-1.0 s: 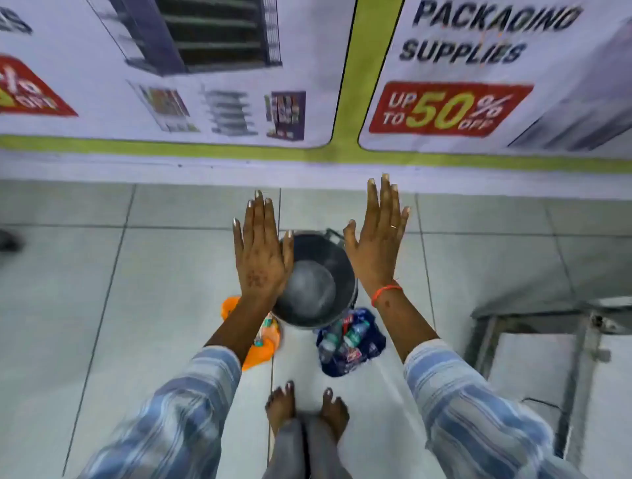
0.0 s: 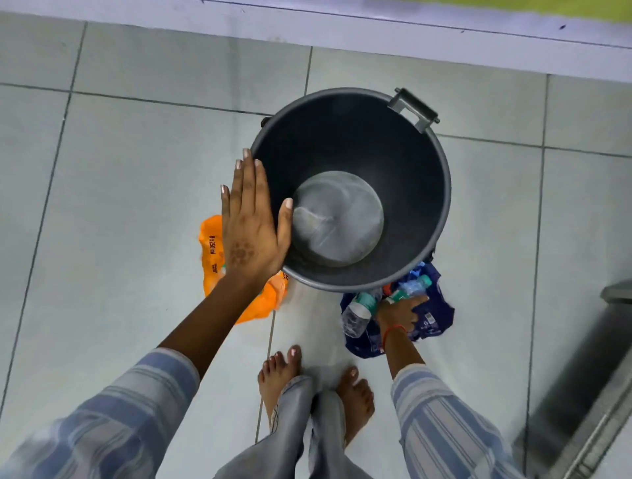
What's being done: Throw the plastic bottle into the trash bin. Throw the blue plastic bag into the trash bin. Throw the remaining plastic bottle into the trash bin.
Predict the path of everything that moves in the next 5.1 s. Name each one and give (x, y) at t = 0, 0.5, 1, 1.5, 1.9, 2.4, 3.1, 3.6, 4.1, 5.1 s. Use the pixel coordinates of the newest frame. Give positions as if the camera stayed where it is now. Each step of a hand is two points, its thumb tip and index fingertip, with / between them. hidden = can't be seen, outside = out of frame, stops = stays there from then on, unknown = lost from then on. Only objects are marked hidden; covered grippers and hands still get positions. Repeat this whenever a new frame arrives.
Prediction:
clear plastic bottle with green label: (408, 290) (393, 152) (341, 228) (341, 228) (341, 228) (341, 228) hidden hidden hidden hidden
clear plastic bottle with green label: (359, 312) (359, 312) (359, 312) (401, 289) (440, 164) (354, 204) hidden hidden hidden hidden
blue plastic bag: (420, 314) (420, 314) (420, 314) (420, 314) (420, 314) (420, 314) (477, 300) (354, 168) (343, 215) (343, 215)
clear plastic bottle with green label: hidden hidden hidden hidden hidden hidden hidden (246, 260) (239, 256) (299, 184)
left hand: (285, 199)/(255, 161) (284, 195)/(259, 160) (289, 194)/(258, 157) (287, 198)/(256, 161) (289, 199)/(259, 161) (287, 195)/(259, 158) (284, 200)/(257, 164) (199, 204)/(187, 185) (251, 276)/(221, 252) (227, 212)/(187, 208)
right hand: (388, 301)/(428, 306) (366, 206)/(419, 163) (462, 246)/(509, 246) (382, 302)/(414, 285) (382, 206)/(445, 164) (445, 262)/(493, 253) (446, 324)/(448, 314) (340, 245)/(330, 218) (381, 193)/(410, 153) (398, 195)/(430, 157)

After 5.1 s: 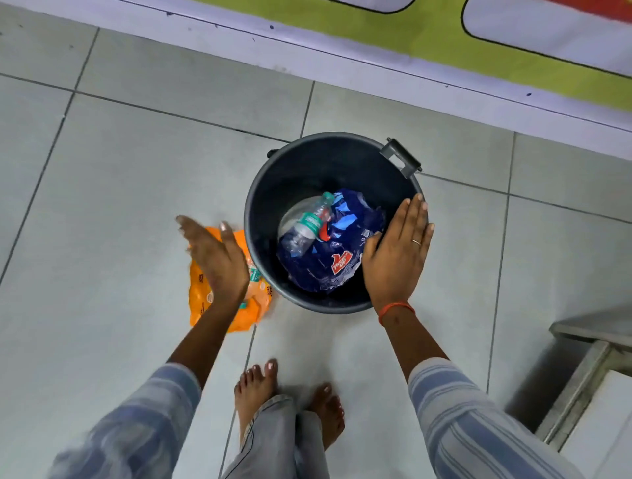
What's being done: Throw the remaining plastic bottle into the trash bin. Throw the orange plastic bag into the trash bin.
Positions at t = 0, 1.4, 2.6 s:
orange Fanta plastic bag: (227, 283) (227, 283) (331, 223)
left hand: (230, 230)/(192, 222) (241, 256)/(214, 242) (343, 275)/(357, 244)
right hand: (382, 229)/(411, 201) (380, 228)/(409, 200) (406, 225)/(424, 202)

